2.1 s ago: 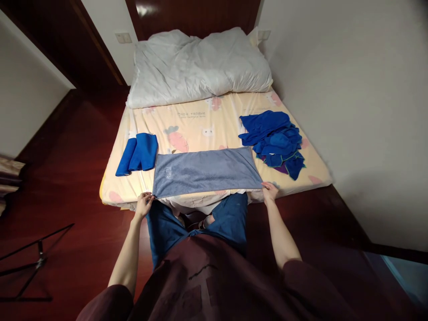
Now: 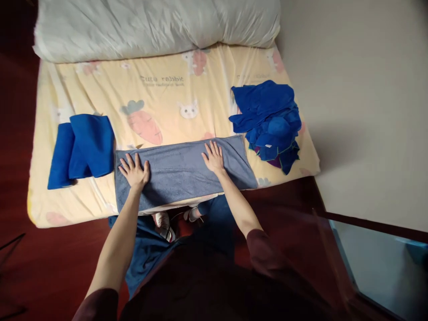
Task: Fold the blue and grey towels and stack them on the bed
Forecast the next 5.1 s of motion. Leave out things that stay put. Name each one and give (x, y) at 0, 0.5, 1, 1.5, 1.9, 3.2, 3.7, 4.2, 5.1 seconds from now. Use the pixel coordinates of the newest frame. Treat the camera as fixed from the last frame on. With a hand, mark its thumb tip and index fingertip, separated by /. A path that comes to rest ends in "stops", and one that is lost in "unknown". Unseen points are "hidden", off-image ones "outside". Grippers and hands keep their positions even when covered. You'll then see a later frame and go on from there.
left hand: (148, 162)/(136, 154) (146, 159)/(132, 151) (146, 158)/(132, 150) (145, 154)/(131, 144) (144, 153)/(131, 143) (143, 146)/(141, 142) (151, 150)/(151, 149) unknown
right hand: (204, 154)/(206, 144) (233, 139)/(235, 135) (244, 135)/(243, 135) (243, 133)/(242, 134) (226, 139)/(224, 134) (224, 138)/(220, 137) (218, 138)/(219, 139) (219, 136)/(221, 138) (232, 139)/(239, 132)

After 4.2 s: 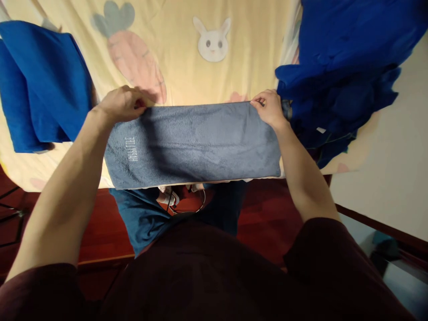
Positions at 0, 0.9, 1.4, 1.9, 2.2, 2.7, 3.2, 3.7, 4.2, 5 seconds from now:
grey-blue towel: (197, 144) (187, 143) (187, 142) (183, 143) (189, 146) (192, 151) (196, 154) stops
right hand: (250, 100)/(251, 103) (268, 108)/(279, 98) (288, 89)/(296, 80) (281, 106)/(293, 92) (268, 128)/(276, 115) (268, 157)/(277, 145) (245, 203)/(254, 188) (220, 211)/(222, 198) (206, 203)/(204, 195) (200, 184)/(200, 185)

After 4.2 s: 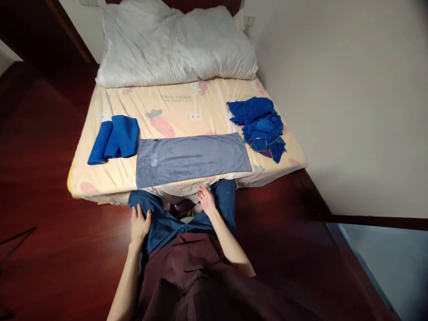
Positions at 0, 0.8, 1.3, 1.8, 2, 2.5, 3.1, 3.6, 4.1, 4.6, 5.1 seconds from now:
grey-blue towel: (193, 159) (193, 159) (197, 159) (199, 157) (199, 156) (196, 159) (195, 157) (196, 150) (191, 98) (155, 89) (183, 153)
left hand: (150, 210)/(138, 205) (150, 210)/(139, 205) (162, 191)/(163, 188) (190, 135)/(191, 133) unknown
right hand: (204, 187)/(202, 184) (199, 177)/(199, 177) (200, 178)/(200, 178) (201, 178)/(200, 180) (201, 177)/(200, 180) (201, 177)/(200, 180) (200, 177)/(197, 179) (215, 168)/(210, 176) (259, 68)/(252, 75) (230, 12)/(228, 23) (233, 140)/(238, 137)

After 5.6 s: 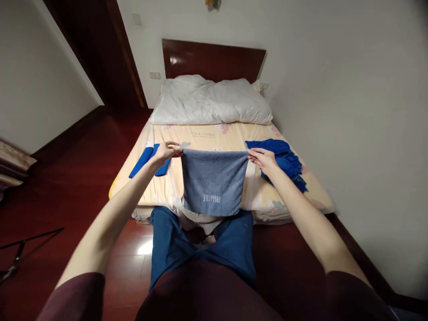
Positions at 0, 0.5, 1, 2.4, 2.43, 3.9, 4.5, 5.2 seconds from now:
grey-blue towel: (213, 181) (210, 154) (207, 180) (206, 183) (206, 183) (207, 181) (208, 175) (208, 179)
left hand: (184, 149)/(179, 145) (181, 164)/(178, 157) (184, 194)/(181, 195) (188, 169)/(187, 173) (189, 168)/(188, 171) (192, 157)/(191, 158) (203, 164)/(202, 158) (202, 163)/(197, 157)
right hand: (246, 149)/(251, 150) (240, 169)/(244, 169) (228, 194)/(232, 194) (224, 172)/(226, 171) (224, 170)/(226, 170) (224, 159)/(224, 158) (210, 164)/(210, 158) (216, 164)/(220, 159)

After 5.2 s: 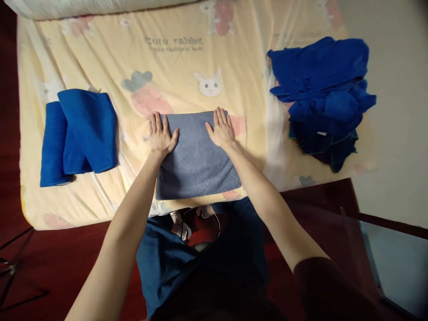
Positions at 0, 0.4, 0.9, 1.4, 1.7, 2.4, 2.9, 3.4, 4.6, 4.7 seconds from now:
grey-blue towel: (197, 156) (196, 155) (196, 156) (195, 158) (197, 157) (195, 160) (196, 170) (196, 165) stops
left hand: (180, 130)/(167, 114) (186, 149)/(178, 132) (189, 181)/(186, 162) (175, 187)/(165, 166) (178, 145)/(166, 126) (166, 196)/(161, 177) (160, 220)/(162, 209) (162, 205)/(169, 192) (158, 194)/(161, 192) (157, 194)/(160, 195)
right hand: (207, 125)/(214, 110) (204, 142)/(207, 124) (207, 176)/(207, 158) (221, 179)/(223, 160) (212, 135)/(217, 120) (226, 185)/(226, 168) (238, 203)/(234, 191) (235, 193)/(225, 182) (239, 185)/(235, 181) (239, 182)/(239, 185)

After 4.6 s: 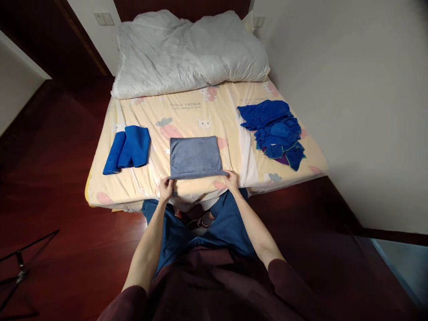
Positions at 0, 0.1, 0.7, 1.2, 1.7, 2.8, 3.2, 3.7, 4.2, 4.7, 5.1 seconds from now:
left hand: (172, 179)/(173, 180) (171, 178)/(173, 181) (168, 176)/(171, 180) (169, 176)/(171, 178) (169, 175)/(171, 176) (167, 179)/(164, 177) (175, 183)/(178, 178) (172, 185)/(177, 173) (172, 179)/(173, 172) (170, 177)/(171, 173) (168, 175)/(169, 176)

